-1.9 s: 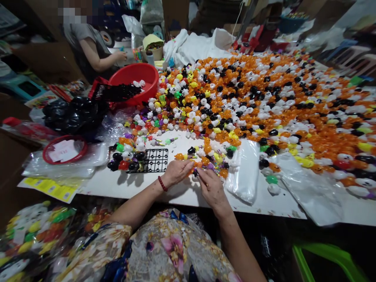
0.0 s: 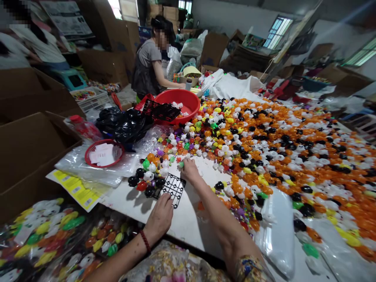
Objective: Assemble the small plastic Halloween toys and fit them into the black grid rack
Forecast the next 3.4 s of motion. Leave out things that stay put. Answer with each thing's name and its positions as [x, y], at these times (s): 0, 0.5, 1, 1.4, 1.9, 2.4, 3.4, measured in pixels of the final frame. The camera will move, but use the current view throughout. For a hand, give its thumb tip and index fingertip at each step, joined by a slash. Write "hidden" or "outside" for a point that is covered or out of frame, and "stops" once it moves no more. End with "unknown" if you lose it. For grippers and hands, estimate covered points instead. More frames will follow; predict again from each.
white toy stick with green collar: [182, 165] [215, 179] [239, 218] [236, 216] [231, 226] [229, 227] [232, 221]
left hand: [170, 206]/[175, 203] [185, 166]/[189, 165] [188, 156]/[188, 151] [203, 171]/[199, 173] [220, 199]/[210, 201] [216, 202]/[211, 210] [217, 191]/[212, 201]
right hand: [183, 168]/[181, 163] [203, 179]/[204, 182] [224, 213]/[224, 222] [222, 208]/[219, 209] [222, 218]/[219, 221] [218, 220]/[217, 228] [220, 210]/[217, 211]

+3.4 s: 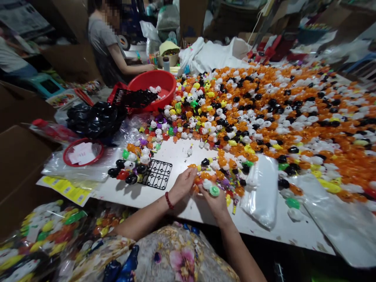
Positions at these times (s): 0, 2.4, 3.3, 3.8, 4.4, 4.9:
white toy stick with green collar: [213, 190] [221, 184] [205, 172] [202, 178] [197, 183] [237, 161]
left hand: [197, 166]/[195, 175] [193, 159]/[195, 164] [188, 154]/[187, 149] [200, 172]/[202, 175] [194, 173]/[195, 181] [175, 152]/[175, 152]
right hand: [200, 182]/[200, 183] [214, 174]/[211, 169] [209, 178]/[204, 171] [209, 181]/[204, 176] [201, 186]/[196, 186] [234, 167]/[236, 158]

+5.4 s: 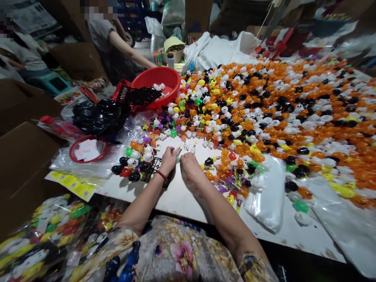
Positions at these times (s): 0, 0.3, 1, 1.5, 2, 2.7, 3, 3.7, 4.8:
white ghost toy stick with green collar: [178, 160] [185, 163] [217, 175] [221, 186] [220, 191] [224, 194] [227, 188] [234, 181] [196, 201]
left hand: [174, 151]/[175, 150] [185, 156]/[184, 160] [187, 149]/[189, 147] [200, 162]/[197, 169] [201, 168]/[199, 177] [206, 169]/[203, 178] [210, 161]/[208, 171] [192, 137]/[193, 134] [194, 182]/[193, 192]
right hand: [182, 161]/[178, 162] [190, 166]/[184, 158] [207, 169]/[205, 166] [207, 178]/[205, 174] [205, 182]/[201, 181] [211, 184]/[208, 184] [218, 178]/[214, 175] [228, 183]/[226, 181] [198, 204]/[192, 204]

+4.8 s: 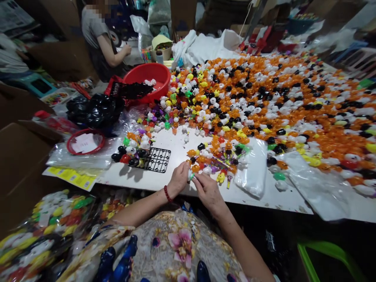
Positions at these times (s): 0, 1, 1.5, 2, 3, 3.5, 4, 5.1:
black grid rack: [153, 159] [153, 159] [153, 159] [155, 159] [170, 160] [162, 161] [164, 161] [167, 162]
white ghost toy stick with green collar: [191, 176] [108, 229] [209, 206] [192, 191] [168, 168] [168, 167] [171, 166] hidden
left hand: [189, 161]/[188, 171] [209, 167]/[205, 168] [193, 173]/[192, 177] [156, 177]/[157, 168] [169, 184]/[174, 172] [147, 178]/[151, 171] [147, 173]/[156, 160] [159, 174]/[165, 162]
right hand: [193, 178]/[188, 179] [134, 219]/[123, 218] [198, 213]/[201, 208] unknown

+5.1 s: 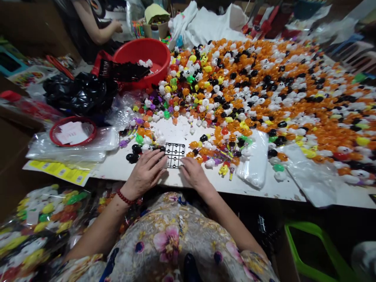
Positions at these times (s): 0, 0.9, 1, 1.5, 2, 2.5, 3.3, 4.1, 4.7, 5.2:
orange pumpkin toy stick with black collar: [194, 145] [171, 149] [170, 154] hidden hidden hidden hidden hidden hidden hidden
white ghost toy stick: hidden hidden hidden [214, 166] [214, 166] [211, 167] [169, 151] hidden hidden hidden
toy stick with yellow collar: hidden hidden hidden hidden hidden hidden hidden [206, 140] [172, 147] hidden
left hand: [163, 168]/[171, 156] [162, 166]/[170, 157] [162, 167]/[170, 157] [162, 166]/[172, 155] [161, 166]/[172, 155] [161, 165]/[170, 157] [161, 164]/[171, 157] [168, 161]/[174, 151] [166, 156]/[173, 148] [166, 156]/[174, 143]
right hand: [181, 166]/[176, 160] [185, 154]/[179, 154] [182, 155]/[176, 156] [167, 152]/[163, 150] [178, 154]/[176, 158] [214, 154]/[212, 155] [169, 158]/[165, 156] [205, 143]/[202, 144] [178, 144]/[175, 143] [167, 146]/[162, 148]

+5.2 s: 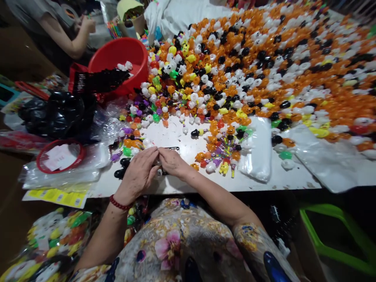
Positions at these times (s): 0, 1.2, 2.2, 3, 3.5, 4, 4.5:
orange pumpkin toy stick with purple collar: hidden [178, 151] [161, 152] [159, 150] hidden hidden hidden
orange pumpkin toy stick with red collar: hidden hidden hidden [199, 146] [162, 148] stops
left hand: [156, 166]/[162, 151] [158, 165]/[162, 155] [158, 164]/[162, 148] [152, 151]/[157, 140] [129, 141]/[139, 135] [150, 149]/[158, 140] [152, 153]/[158, 140]
right hand: [157, 154]/[152, 156] [193, 155]/[189, 154] [160, 158]/[155, 155] [211, 148]/[208, 148] [170, 137]/[170, 137] [156, 140]/[151, 142] [156, 141]/[152, 145]

